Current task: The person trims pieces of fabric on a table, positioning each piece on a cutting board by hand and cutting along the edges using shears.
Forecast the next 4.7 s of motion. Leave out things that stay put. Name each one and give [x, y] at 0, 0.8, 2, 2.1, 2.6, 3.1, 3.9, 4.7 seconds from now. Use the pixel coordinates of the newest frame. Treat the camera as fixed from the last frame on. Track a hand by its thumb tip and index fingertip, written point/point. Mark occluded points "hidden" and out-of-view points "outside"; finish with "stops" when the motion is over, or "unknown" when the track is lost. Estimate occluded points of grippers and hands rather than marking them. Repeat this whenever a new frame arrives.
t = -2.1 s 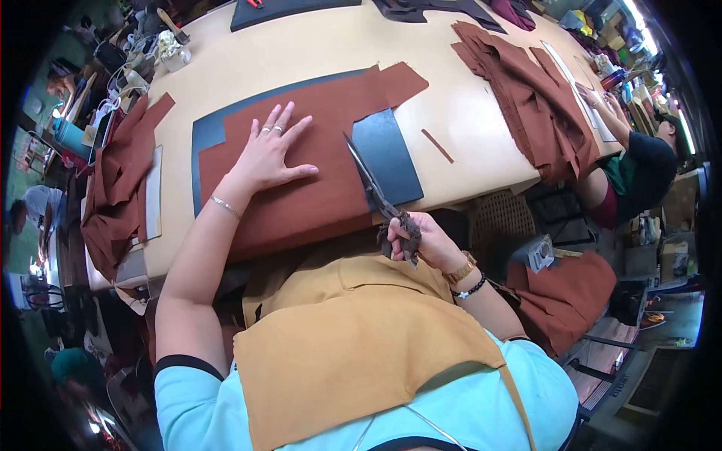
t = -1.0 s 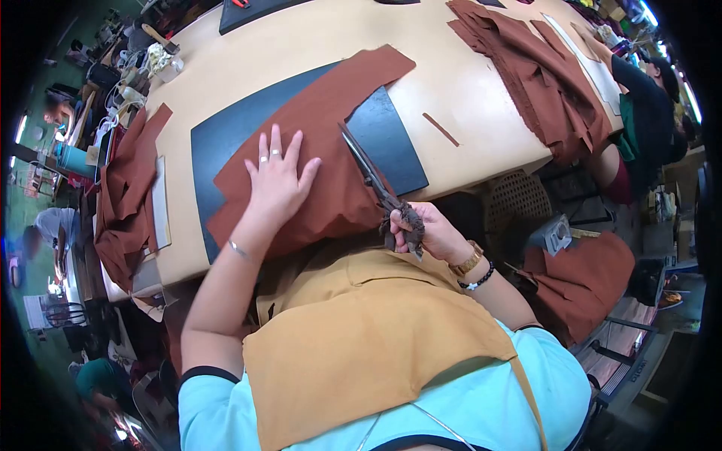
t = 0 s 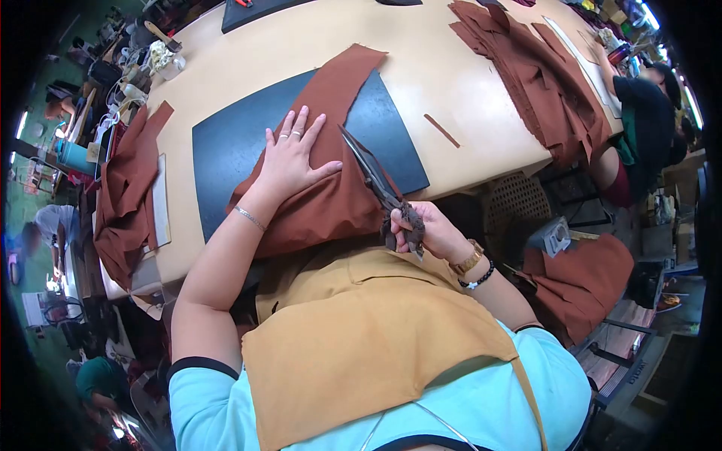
rust-brown fabric piece: [320, 175] [321, 177] [325, 177] [326, 182] [334, 185] [334, 183] [340, 191] hidden
left hand: [338, 167]/[321, 117] [332, 159]/[325, 113] [340, 158]/[326, 115] [341, 159]/[322, 117] [351, 169]/[325, 127] [336, 141]/[321, 112] [346, 159]/[326, 124] unknown

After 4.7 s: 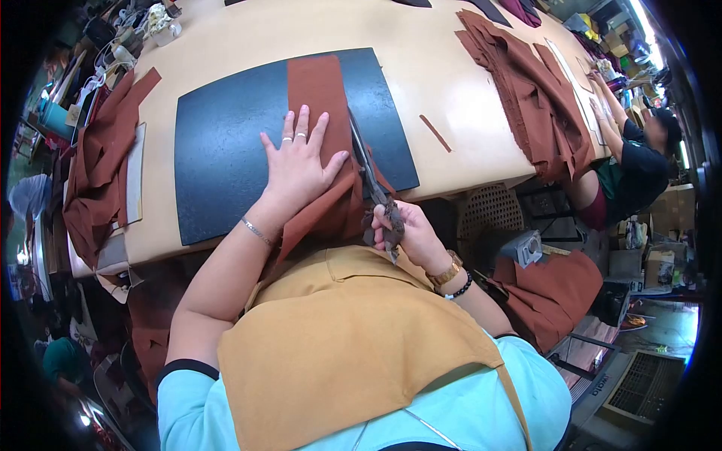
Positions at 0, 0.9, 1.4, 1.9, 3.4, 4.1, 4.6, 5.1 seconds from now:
large metal shears with cloth-wrapped handles: [377, 192] [385, 182] [414, 191] [424, 195] [425, 203] [422, 209] [418, 199] [417, 191]
rust-brown fabric piece: hidden [326, 179] [311, 163] [313, 161] [328, 171] [331, 173] stops
right hand: [377, 209]/[376, 223] [400, 192]/[386, 213] [439, 202]/[428, 226] [436, 213]/[443, 227] [436, 223]/[439, 234] [432, 228]/[431, 238] [426, 220]/[426, 231] [424, 210]/[428, 222]

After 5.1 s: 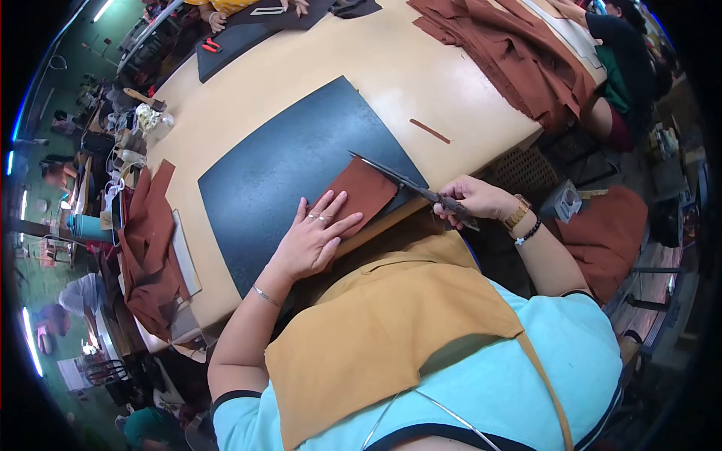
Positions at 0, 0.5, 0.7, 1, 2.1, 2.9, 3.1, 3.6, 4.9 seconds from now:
large metal shears with cloth-wrapped handles: [426, 193] [445, 154] [447, 151] [450, 155] [462, 129] [481, 87] stops
rust-brown fabric piece: [352, 203] [290, 220] [291, 199] [332, 189] [172, 232] stops
rust-brown fabric piece: [605, 232] [605, 232] [605, 232] [605, 232] [605, 232] [605, 232] [605, 232] [601, 244] [245, 184]
thin rust-brown fabric strip: [430, 131] [430, 131] [430, 131] [430, 131] [430, 131] [440, 170] hidden hidden hidden
left hand: [336, 239]/[358, 216] [273, 139]/[281, 127] [197, 84]/[180, 75] [309, 205]/[269, 170] [235, 270]/[258, 248] [489, 401]/[480, 396] [483, 300]/[469, 304] [375, 205]/[379, 186] [360, 265]/[333, 267]
right hand: [435, 209]/[445, 218] [459, 162]/[457, 180] [462, 160]/[459, 178] [463, 161]/[459, 178] [464, 143]/[466, 155] [452, 174]/[449, 170] [508, 216]/[508, 213] [587, 245]/[591, 239] [377, 215]/[378, 203]

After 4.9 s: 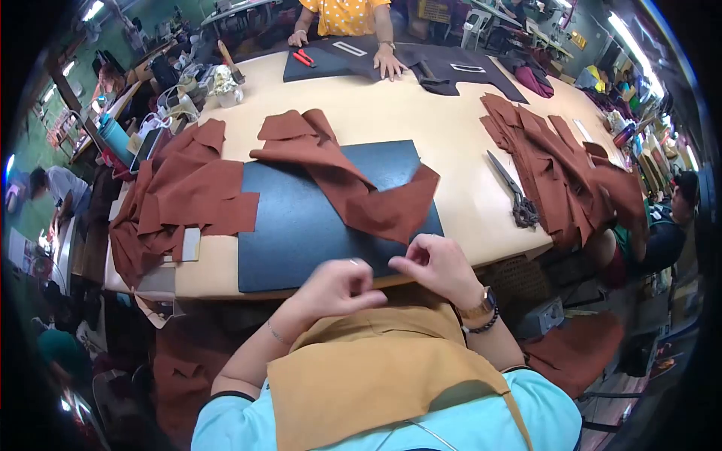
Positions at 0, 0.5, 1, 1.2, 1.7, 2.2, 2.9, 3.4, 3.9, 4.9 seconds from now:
rust-brown fabric piece: [342, 175] [342, 175] [342, 175] [342, 175] [342, 175] [355, 184] [360, 195] [323, 181] [328, 187] [282, 192]
left hand: [383, 300]/[357, 294] [409, 365]/[394, 358] [409, 363]/[391, 361] [412, 359]/[401, 359] [404, 374]/[413, 366] [350, 217]/[347, 213] [285, 151]/[291, 138] [203, 136]/[204, 105] [336, 213]/[327, 194] [286, 202]/[270, 171]
right hand: [408, 265]/[412, 256] [357, 337]/[379, 315] [361, 333]/[381, 316] [361, 337]/[379, 320] [369, 381]/[392, 365] [400, 236]/[405, 212] [451, 274]/[452, 262] [477, 131]/[476, 122] [422, 245]/[415, 239] [497, 198]/[500, 195]

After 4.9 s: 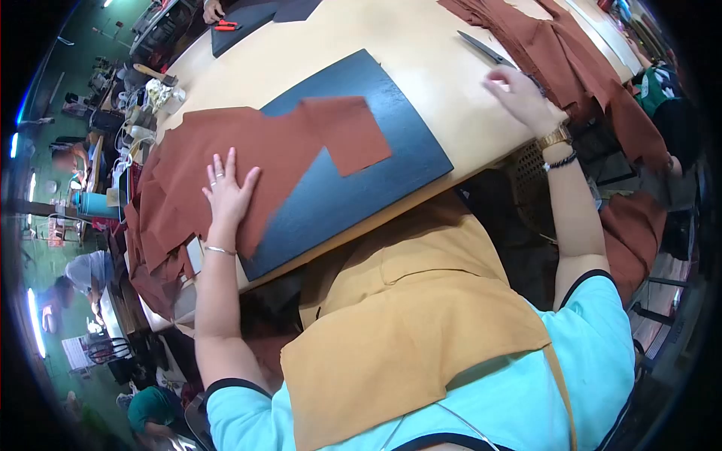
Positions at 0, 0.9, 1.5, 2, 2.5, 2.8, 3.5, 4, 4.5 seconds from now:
large metal shears with cloth-wrapped handles: [501, 62] [525, 112] [481, 165] [464, 205] [485, 171] [478, 184] [472, 204] [462, 200] [470, 206]
rust-brown fabric piece: [250, 163] [248, 176] [241, 179] [251, 177] [244, 176] [262, 176] [259, 177] [256, 184] [254, 184]
left hand: [257, 173]/[230, 151] [326, 126]/[309, 100] [313, 163]/[292, 135] [372, 154]/[355, 118] [347, 167]/[330, 131] [390, 161]/[370, 124] [366, 139]/[366, 125] [367, 180]/[361, 154] [370, 181]/[362, 153]
right hand: [486, 81]/[489, 76] [524, 124]/[524, 136] [489, 179]/[485, 196] [481, 235]/[485, 242] [503, 180]/[488, 199] [495, 201]/[488, 219] [505, 216]/[489, 241] [467, 215]/[463, 228] [472, 231]/[475, 241]

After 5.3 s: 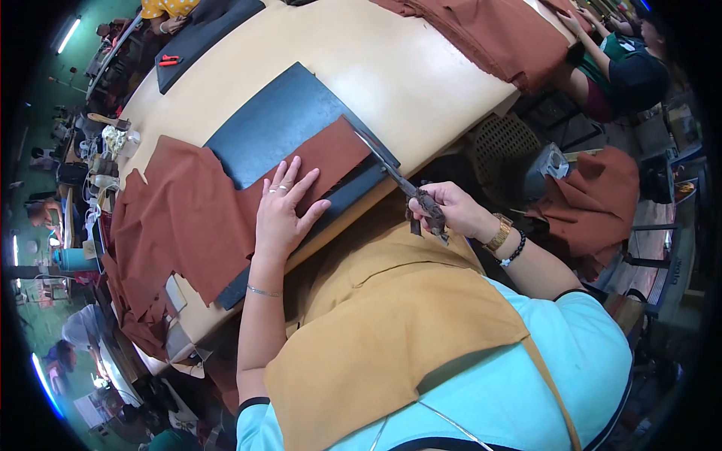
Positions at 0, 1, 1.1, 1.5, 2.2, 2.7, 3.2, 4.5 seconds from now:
large metal shears with cloth-wrapped handles: [411, 191] [404, 185] [404, 185] [440, 154] [424, 157] [399, 180] [430, 148] [379, 214]
rust-brown fabric piece: [214, 216] [213, 216] [212, 217] [211, 211] [243, 141] [227, 158] [232, 161] [250, 177]
left hand: [329, 203]/[315, 172] [331, 208]/[318, 174] [333, 208]/[318, 175] [221, 210]/[199, 198] [234, 160]/[219, 137] [182, 238]/[167, 226] [301, 222]/[280, 175] [297, 218]/[257, 175]
right hand: [409, 204]/[417, 218] [408, 204]/[409, 213] [407, 203]/[407, 213] [447, 178]/[453, 184] [436, 188]/[438, 191] [427, 192]/[432, 208] [443, 159]/[438, 174] [407, 225]/[417, 231]

